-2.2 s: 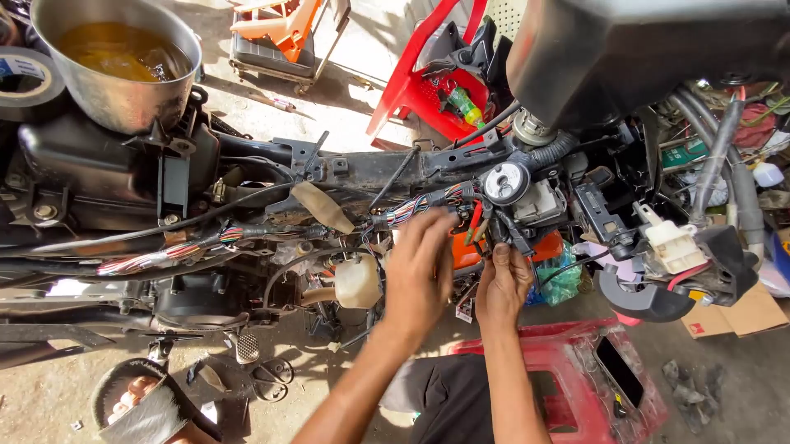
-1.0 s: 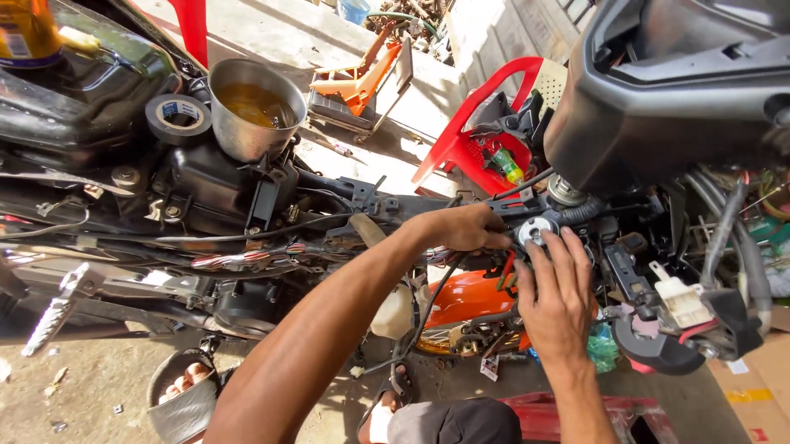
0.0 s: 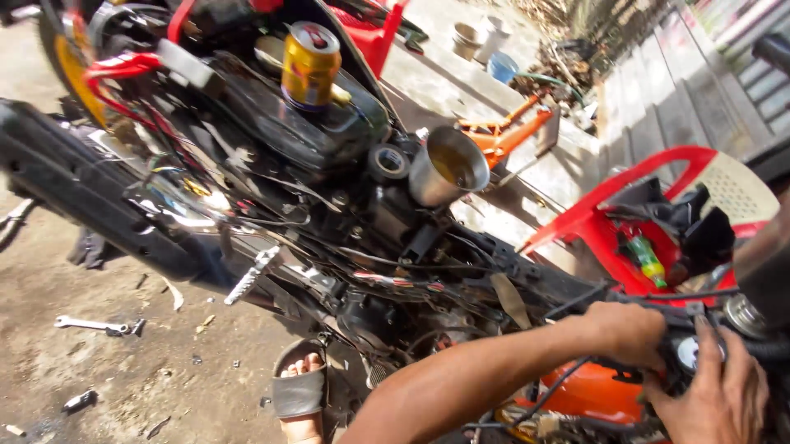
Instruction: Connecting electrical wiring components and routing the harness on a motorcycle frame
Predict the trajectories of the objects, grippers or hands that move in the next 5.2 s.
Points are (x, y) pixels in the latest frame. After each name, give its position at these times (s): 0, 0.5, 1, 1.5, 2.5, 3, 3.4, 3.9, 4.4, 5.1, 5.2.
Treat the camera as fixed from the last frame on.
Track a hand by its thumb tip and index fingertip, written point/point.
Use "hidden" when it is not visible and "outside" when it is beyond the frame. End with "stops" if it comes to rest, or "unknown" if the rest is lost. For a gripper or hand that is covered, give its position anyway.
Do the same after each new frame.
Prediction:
roll of black electrical tape: (389, 163) (387, 161) (487, 392) outside hidden hidden (385, 154) stops
strip of black tape: hidden hidden hidden hidden hidden hidden hidden outside (647, 404) (650, 360) (650, 354)
left hand: (663, 372)/(648, 345) (392, 192)/(388, 169) (469, 432)/(485, 419) outside outside (326, 307)/(300, 244) (394, 176)/(394, 121) outside (640, 411)/(641, 405) (642, 364)/(637, 366) (644, 360)/(635, 361)
right hand: (650, 376)/(701, 322) (604, 369)/(651, 343) (511, 424)/(515, 375) outside unknown

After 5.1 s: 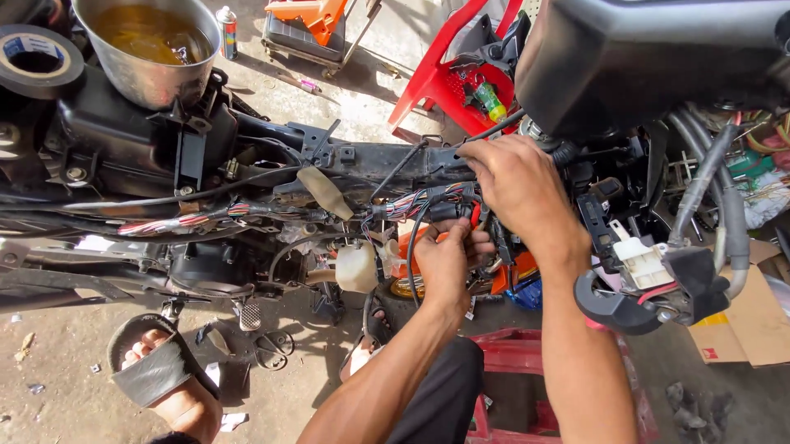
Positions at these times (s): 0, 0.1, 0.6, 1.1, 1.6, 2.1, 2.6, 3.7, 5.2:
strip of black tape: (465, 217) (465, 212) (469, 202) (467, 200) (472, 200) (476, 201) (473, 201) (470, 220) (476, 221)
left hand: (464, 222)/(462, 224) (464, 218)/(459, 221) (463, 208)/(456, 206) (463, 211)/(465, 208) (466, 213)/(476, 214) (467, 211)/(485, 220) (462, 205)/(485, 220) (470, 240)/(475, 241) (496, 180)/(487, 211)
right hand: (473, 160)/(460, 154) (477, 164)/(464, 158) (474, 171)/(454, 162) (476, 170)/(462, 168) (475, 176)/(457, 174) (474, 176)/(441, 159) (473, 171)/(432, 162) (480, 176)/(466, 173) (484, 209)/(478, 139)

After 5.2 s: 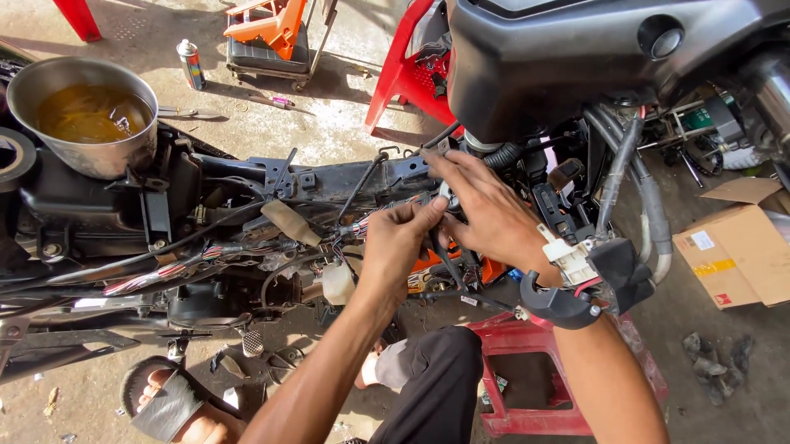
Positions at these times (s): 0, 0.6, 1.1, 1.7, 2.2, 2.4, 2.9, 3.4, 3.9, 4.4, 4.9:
strip of black tape: (437, 237) (452, 339) (425, 229) (421, 231) (431, 240) (413, 243) (416, 190) (420, 160) (431, 192) (428, 213) (431, 209)
left hand: (449, 196)/(445, 226) (448, 191)/(443, 221) (451, 173)/(438, 197) (432, 238)/(430, 256) (447, 260)/(445, 278) (453, 210)/(445, 232) (436, 147)/(435, 154) (431, 98)/(427, 139) (408, 203)/(422, 190) (423, 220)/(434, 192) (432, 225)/(435, 190)
right hand: (445, 222)/(427, 158) (476, 359)/(487, 356) (430, 253)/(426, 234) (425, 229)/(418, 229) (444, 229)/(456, 246) (432, 233)/(429, 237) (434, 222)/(437, 232) (432, 216)/(430, 240) (434, 211)/(429, 242) (432, 236)/(416, 224) (428, 241)/(421, 225)

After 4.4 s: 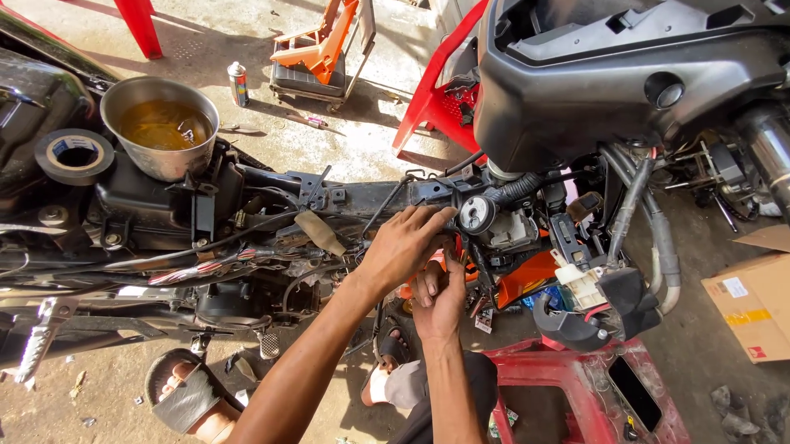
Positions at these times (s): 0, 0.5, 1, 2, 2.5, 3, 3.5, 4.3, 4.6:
strip of black tape: (447, 231) (450, 228) (443, 244) (451, 204) stops
left hand: (441, 237)/(453, 212) (450, 244)/(455, 211) (446, 248)/(455, 194) (442, 188)/(459, 184) (440, 190)/(446, 167) (440, 195)/(443, 177) (428, 173)/(435, 171) (432, 175)/(430, 166) (439, 163)/(443, 155)
right hand: (449, 253)/(434, 241) (445, 258)/(439, 242) (436, 259)/(434, 241) (442, 249)/(442, 255) (434, 252)/(438, 254) (435, 251)/(434, 241) (438, 250)/(438, 248) (421, 245)/(411, 254) (445, 233)/(428, 259)

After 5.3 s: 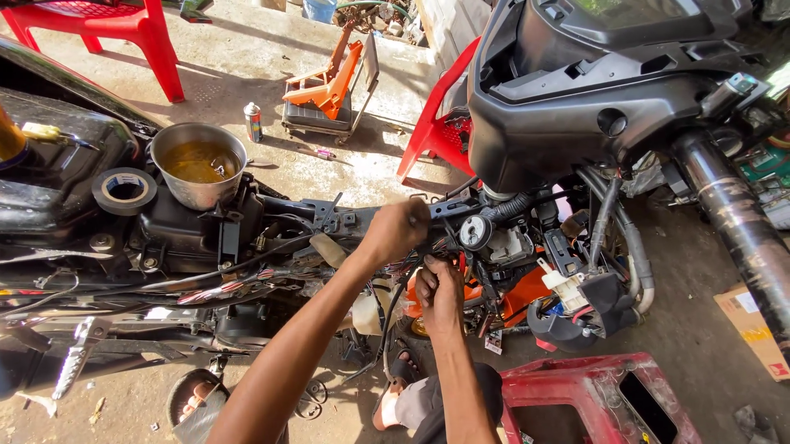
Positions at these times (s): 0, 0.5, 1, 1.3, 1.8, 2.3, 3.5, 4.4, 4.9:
strip of black tape: (432, 242) (427, 251) (428, 254) (429, 260) (451, 270) (461, 279) (450, 236) (454, 232) hidden
left hand: (426, 227)/(430, 221) (424, 242)/(427, 237) (423, 243)/(428, 241) (422, 243)/(426, 233) (436, 258)/(443, 227) (437, 250)/(454, 225) (454, 241)/(453, 237) (448, 226)/(450, 225) (444, 223)/(426, 219)
right hand: (427, 259)/(429, 278) (430, 280)/(432, 264) (421, 267)/(416, 262) (428, 272)/(425, 276) (455, 285)/(456, 287) (469, 308)/(469, 310) (469, 205)/(476, 255) (445, 301)/(438, 310) (440, 273)/(451, 260)

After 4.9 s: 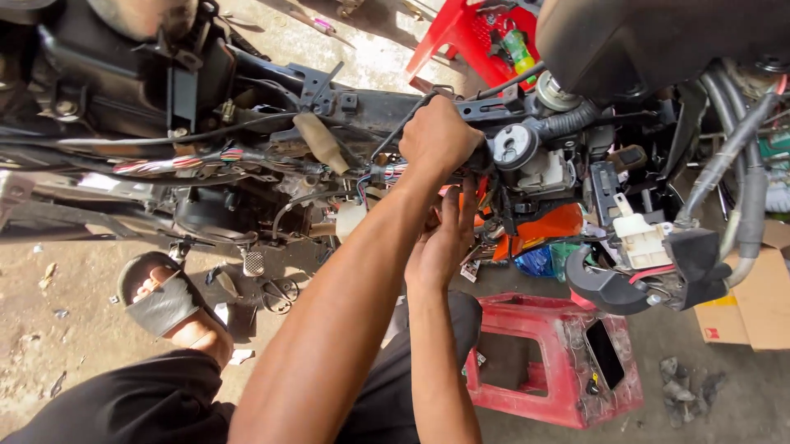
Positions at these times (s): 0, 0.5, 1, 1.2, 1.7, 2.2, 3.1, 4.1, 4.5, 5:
strip of black tape: hidden hidden hidden hidden hidden hidden (433, 195) (473, 210) (470, 193) (468, 183)
left hand: (474, 134)/(451, 125) (465, 140)/(467, 138) (468, 179)/(484, 144) (464, 181)/(485, 144) (466, 178)/(477, 152) (472, 168)/(475, 146) (465, 175)/(466, 154) (481, 177)/(461, 185) (475, 188)/(464, 184) (476, 192)/(473, 199)
right hand: (454, 196)/(468, 182) (466, 195)/(475, 177) (463, 201)/(473, 180) (458, 201)/(474, 181) (454, 202)/(476, 181) (454, 200)/(475, 181) (449, 191)/(433, 178) (467, 220)/(470, 216) (457, 225)/(455, 229) (486, 200)/(504, 188)

